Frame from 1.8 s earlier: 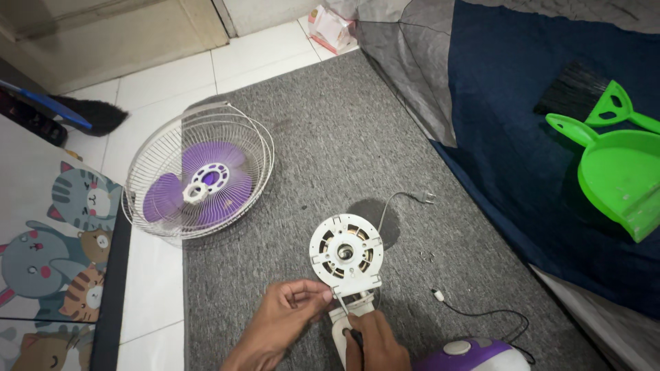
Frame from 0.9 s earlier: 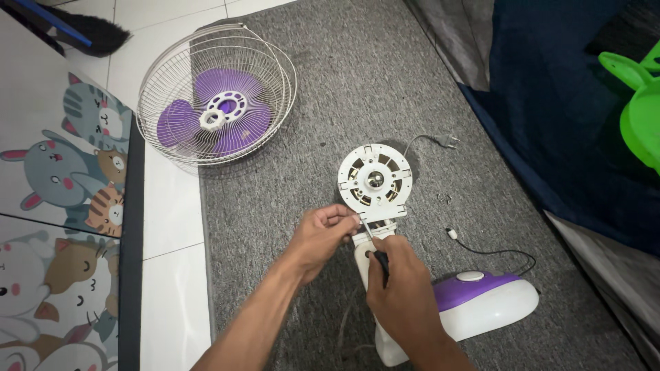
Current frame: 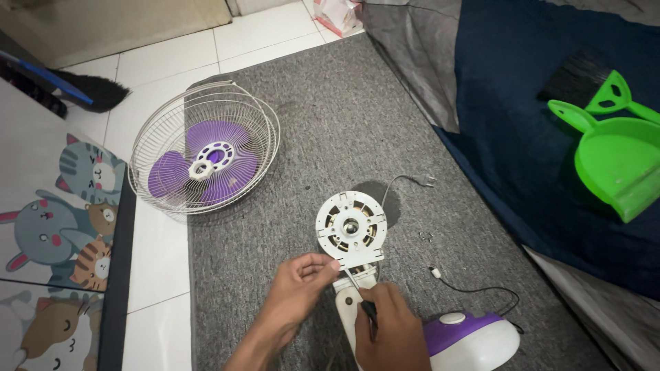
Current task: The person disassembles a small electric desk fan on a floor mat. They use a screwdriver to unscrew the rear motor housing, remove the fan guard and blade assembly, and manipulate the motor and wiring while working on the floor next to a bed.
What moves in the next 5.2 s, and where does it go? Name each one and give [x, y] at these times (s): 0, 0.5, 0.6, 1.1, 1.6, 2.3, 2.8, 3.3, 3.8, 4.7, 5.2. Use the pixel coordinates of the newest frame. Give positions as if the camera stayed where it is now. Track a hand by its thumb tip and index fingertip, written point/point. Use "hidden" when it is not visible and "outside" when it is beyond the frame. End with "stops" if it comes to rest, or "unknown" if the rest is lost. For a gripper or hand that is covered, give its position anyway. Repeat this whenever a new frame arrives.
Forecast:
black-handled screwdriver: [364, 300] [397, 291] [397, 289] [381, 268] [395, 286] [380, 261] [380, 258] [388, 284] [384, 282] [387, 293] [384, 293]
left hand: [336, 265]/[338, 267] [371, 268]/[363, 258] [371, 267]/[363, 249] [373, 272]/[366, 246] [371, 267]/[369, 249] [370, 266]/[370, 250] [370, 265]/[370, 251] [370, 264]/[369, 247] [381, 292]/[378, 287] [400, 311]/[382, 318] [397, 312]/[382, 316]
right hand: [361, 309]/[365, 293] [389, 294]/[397, 282] [389, 291]/[395, 277] [389, 282]/[389, 273] [391, 290]/[392, 277] [385, 274]/[391, 270] [384, 279]/[388, 268] [381, 286]/[388, 281] [383, 291]/[383, 276] [381, 251]/[376, 251] [381, 252]/[379, 252]

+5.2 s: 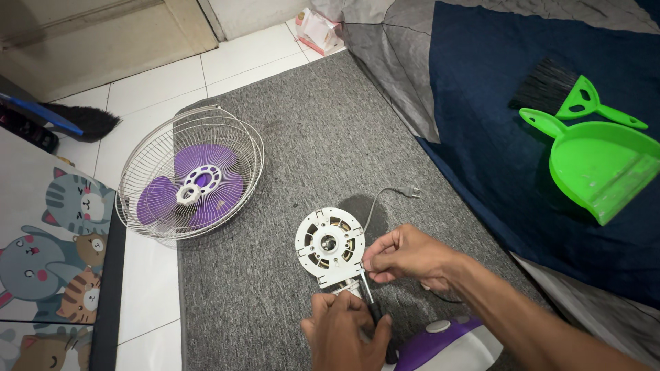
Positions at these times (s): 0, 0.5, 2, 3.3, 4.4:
black-handled screwdriver: [373, 307] [371, 311] [362, 298] hidden [314, 259]
white and purple fan body with motor: [330, 243] [325, 245] [333, 243] [343, 230] [334, 237]
left hand: [387, 326]/[372, 332] [383, 328]/[368, 334] [299, 273]/[299, 267] [303, 253]/[309, 246] [300, 249]/[306, 245]
right hand: [368, 266]/[366, 266] [363, 269]/[361, 271] [354, 298]/[356, 281] [319, 281]/[317, 272] [309, 284]/[311, 268]

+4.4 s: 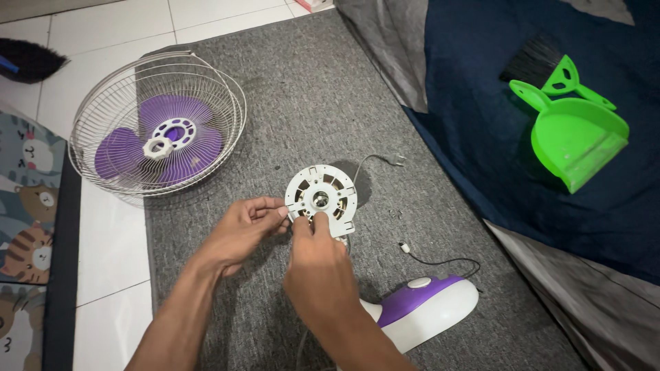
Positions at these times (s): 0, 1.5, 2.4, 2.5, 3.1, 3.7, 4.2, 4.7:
black-handled screwdriver: [303, 220] hidden [300, 227] [301, 227] [305, 234] [305, 231] [300, 228] [296, 225]
left hand: [287, 211]/[291, 208] [286, 229]/[286, 210] [289, 212]/[292, 213] [291, 213]/[293, 215] [294, 213]/[296, 212] [293, 214]/[295, 210] [285, 224]/[284, 203] [287, 214]/[290, 212]
right hand: [298, 244]/[301, 229] [263, 232]/[261, 222] [298, 248]/[302, 243] [297, 248]/[303, 243] [303, 249]/[306, 237] [303, 243]/[306, 234] [268, 228]/[266, 223] [303, 255]/[301, 241]

